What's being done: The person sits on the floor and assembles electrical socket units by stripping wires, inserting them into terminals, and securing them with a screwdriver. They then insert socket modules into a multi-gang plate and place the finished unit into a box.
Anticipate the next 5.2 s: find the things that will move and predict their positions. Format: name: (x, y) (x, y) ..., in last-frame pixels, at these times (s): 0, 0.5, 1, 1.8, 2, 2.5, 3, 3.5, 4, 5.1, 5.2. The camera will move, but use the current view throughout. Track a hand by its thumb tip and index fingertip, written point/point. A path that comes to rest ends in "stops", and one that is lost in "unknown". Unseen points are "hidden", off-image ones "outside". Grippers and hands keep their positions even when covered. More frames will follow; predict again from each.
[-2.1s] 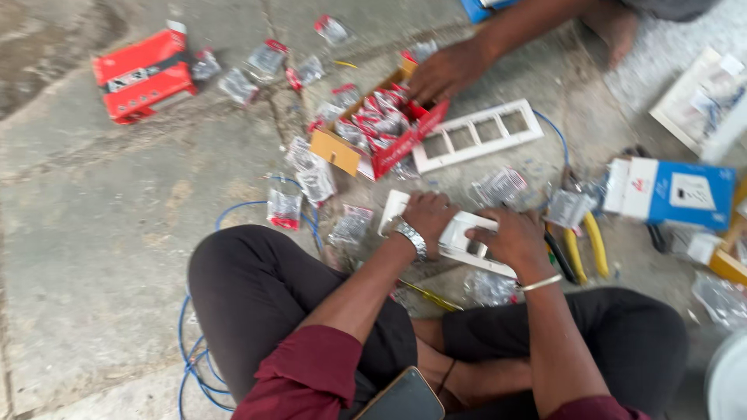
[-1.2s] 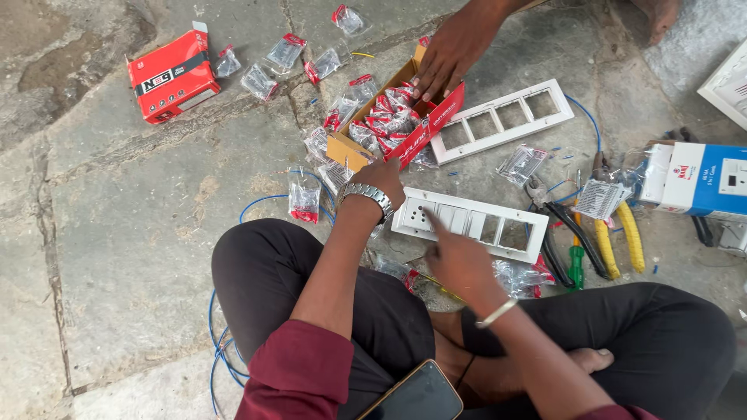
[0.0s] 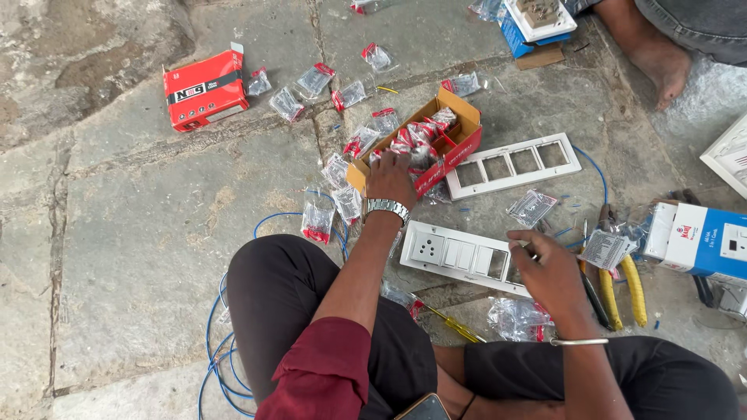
switch module in clear plastic packet: hidden hidden hidden (450, 153) (512, 220) (514, 223) (506, 227) (514, 225) (530, 223) (591, 213) (585, 226)
smartphone in gold-edged case: (425, 409) (425, 409) (425, 409) (425, 409) (425, 409) (425, 409) (425, 409) (425, 409) (510, 391) hidden hidden
left hand: (409, 175)/(407, 154) (407, 176)/(409, 154) (409, 174)/(409, 163) (439, 164)/(436, 146) (492, 219)/(494, 206) (502, 239)/(498, 210) (508, 219)/(481, 216) (484, 208)/(487, 200) outside/(472, 341) (443, 388)/(446, 344) (462, 371)/(448, 302)
right hand: (514, 247)/(512, 235) (500, 262)/(497, 250) (492, 278)/(482, 268) (538, 248)/(542, 229) (533, 238)/(535, 214) (524, 234)/(526, 217) (505, 235)/(511, 215) (522, 237)/(524, 218) (537, 237)/(542, 222) (604, 223)/(616, 217) (592, 229)/(601, 221)

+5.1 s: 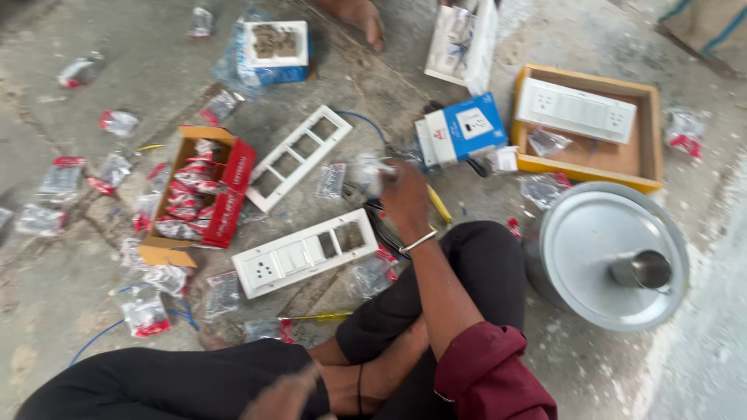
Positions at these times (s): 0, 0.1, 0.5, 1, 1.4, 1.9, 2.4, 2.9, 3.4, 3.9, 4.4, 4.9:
switch module in clear plastic packet: (370, 173) (365, 188) (307, 305) (328, 327) (328, 335) (337, 335) (341, 340) (338, 329) (340, 325) (341, 320) (343, 314) (326, 323)
lidded steel pot with tumbler: (608, 257) (608, 257) (608, 257) (623, 277) (625, 290) (611, 268) stops
finished white switchboard with two sockets: (577, 111) (577, 111) (577, 111) (577, 111) (577, 111) (577, 111) (577, 111) (577, 111) (590, 116) (644, 109) (636, 145) (636, 145)
empty clear and red wrapper: (543, 189) (543, 189) (543, 189) (543, 189) (543, 189) (551, 200) (568, 154) (615, 143) hidden hidden hidden (407, 164)
empty crumpled clear wrapper: (547, 142) (547, 142) (547, 142) (547, 142) (547, 142) (547, 142) (561, 145) (615, 137) hidden hidden hidden (399, 167)
left hand: (324, 398)/(316, 353) (321, 377)/(286, 321) (298, 301)/(297, 284) (325, 313)/(324, 299) (329, 320)/(326, 306) (338, 324)/(334, 310) (346, 336)/(341, 316) (344, 321)/(336, 308) (349, 313)/(343, 300) (353, 318)/(348, 304) (348, 297)/(325, 262) (332, 314)/(319, 284)
right hand: (382, 176)/(389, 165) (370, 187)/(375, 177) (313, 314)/(315, 282) (552, 239)/(559, 235) (545, 305)/(545, 294) (545, 214)/(575, 190) (551, 162)/(582, 142) (612, 153)/(636, 144) (572, 158)/(606, 90) (631, 138)/(621, 95) (555, 151)/(545, 132) (418, 185)/(414, 174)

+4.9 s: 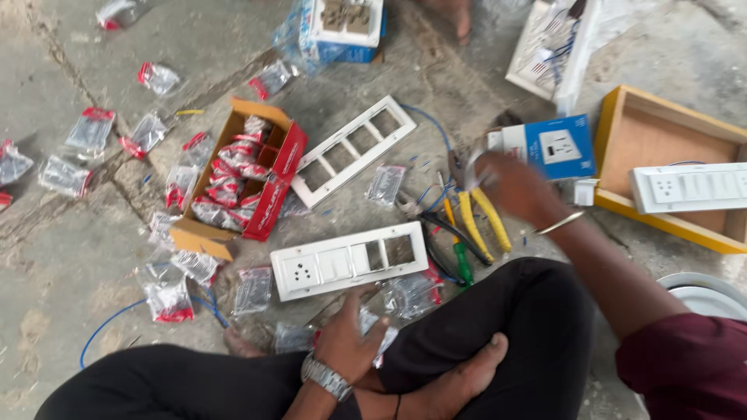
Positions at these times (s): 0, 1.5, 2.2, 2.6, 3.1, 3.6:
switch module in clear plastic packet: (376, 331) (362, 272) (369, 274) (361, 282) (368, 284) (351, 301)
empty clear and red wrapper: (476, 169) (419, 214) stops
empty crumpled clear wrapper: (474, 173) (396, 234) stops
left hand: (384, 323)/(368, 287) (369, 279)/(347, 253) (346, 280)/(340, 258) (345, 279)/(339, 271) (328, 289)/(339, 269) (311, 268)/(349, 271)
right hand: (480, 192)/(475, 179) (378, 286)/(371, 269) (383, 278)/(381, 262) (375, 289)/(377, 272) (387, 284)/(383, 271) (372, 315)/(369, 301)

